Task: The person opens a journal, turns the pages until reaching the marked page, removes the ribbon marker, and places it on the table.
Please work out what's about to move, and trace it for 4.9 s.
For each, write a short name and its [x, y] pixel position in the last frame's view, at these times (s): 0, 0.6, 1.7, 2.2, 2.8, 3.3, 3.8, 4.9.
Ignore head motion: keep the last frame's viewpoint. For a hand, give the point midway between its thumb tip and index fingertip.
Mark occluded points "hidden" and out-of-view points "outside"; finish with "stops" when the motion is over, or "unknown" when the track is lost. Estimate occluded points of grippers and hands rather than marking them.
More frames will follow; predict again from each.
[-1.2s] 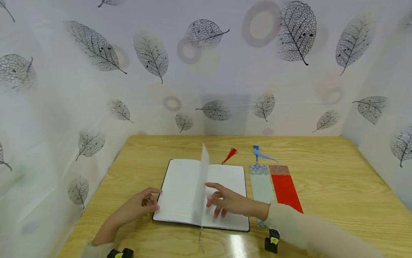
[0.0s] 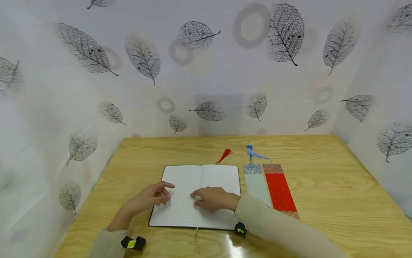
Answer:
left hand: [172, 192] [176, 198] [176, 198] [173, 197] [163, 191] [156, 186] [153, 182] [168, 193]
right hand: [192, 201] [206, 183] [230, 170] [231, 174] [206, 184] [196, 196] [192, 199] [192, 195]

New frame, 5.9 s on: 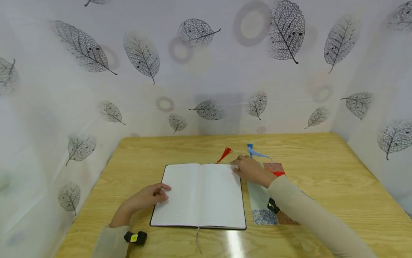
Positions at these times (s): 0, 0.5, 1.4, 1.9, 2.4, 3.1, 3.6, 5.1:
left hand: [169, 194] [168, 194] [166, 194] [160, 192] [156, 189] [167, 192] stops
right hand: [232, 168] [231, 170] [202, 189] [197, 195] [193, 200] [192, 205] [210, 184] [234, 176]

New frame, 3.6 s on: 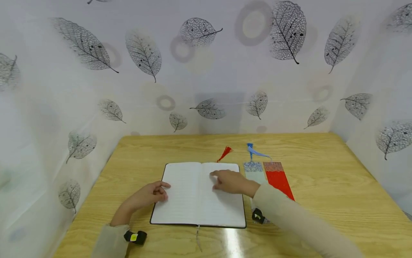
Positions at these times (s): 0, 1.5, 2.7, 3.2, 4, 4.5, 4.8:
left hand: [169, 193] [169, 192] [163, 189] [156, 180] [170, 192] stops
right hand: [211, 182] [235, 175] [201, 195] [194, 205] [194, 200] [228, 168] [231, 168]

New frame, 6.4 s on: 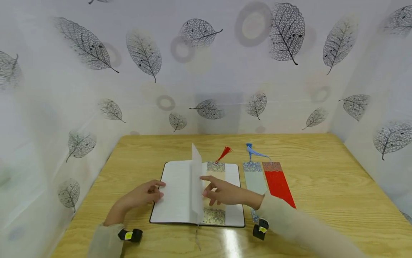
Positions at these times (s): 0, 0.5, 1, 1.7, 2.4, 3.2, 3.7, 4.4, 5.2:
left hand: [164, 190] [155, 182] [164, 184] [168, 191] stops
right hand: [201, 185] [191, 197] [189, 200] [209, 173] [221, 168] [217, 170] [218, 173] [219, 174] [225, 169]

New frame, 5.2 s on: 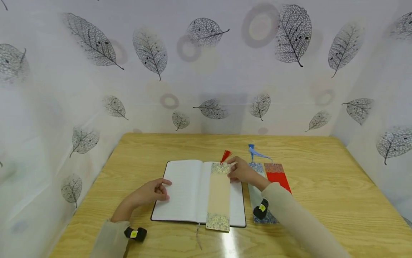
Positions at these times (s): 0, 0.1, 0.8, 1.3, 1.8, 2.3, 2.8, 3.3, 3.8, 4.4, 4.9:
black-covered journal: [200, 193] [200, 193] [200, 193] [200, 193] [200, 193] [200, 193] [200, 193] [200, 192] [202, 191] [222, 190] [223, 194]
cream bookmark with red tassel: [219, 196] [222, 192] [265, 159] [293, 175] [305, 189] [302, 192] stops
left hand: [170, 191] [170, 191] [170, 191] [170, 191] [170, 191] [170, 191] [170, 191] [164, 190] [165, 174] [218, 185] [227, 205]
right hand: [227, 169] [231, 164] [277, 136] [299, 150] [304, 160] [299, 170] [300, 172] [305, 170] [316, 164] [306, 161] [301, 164]

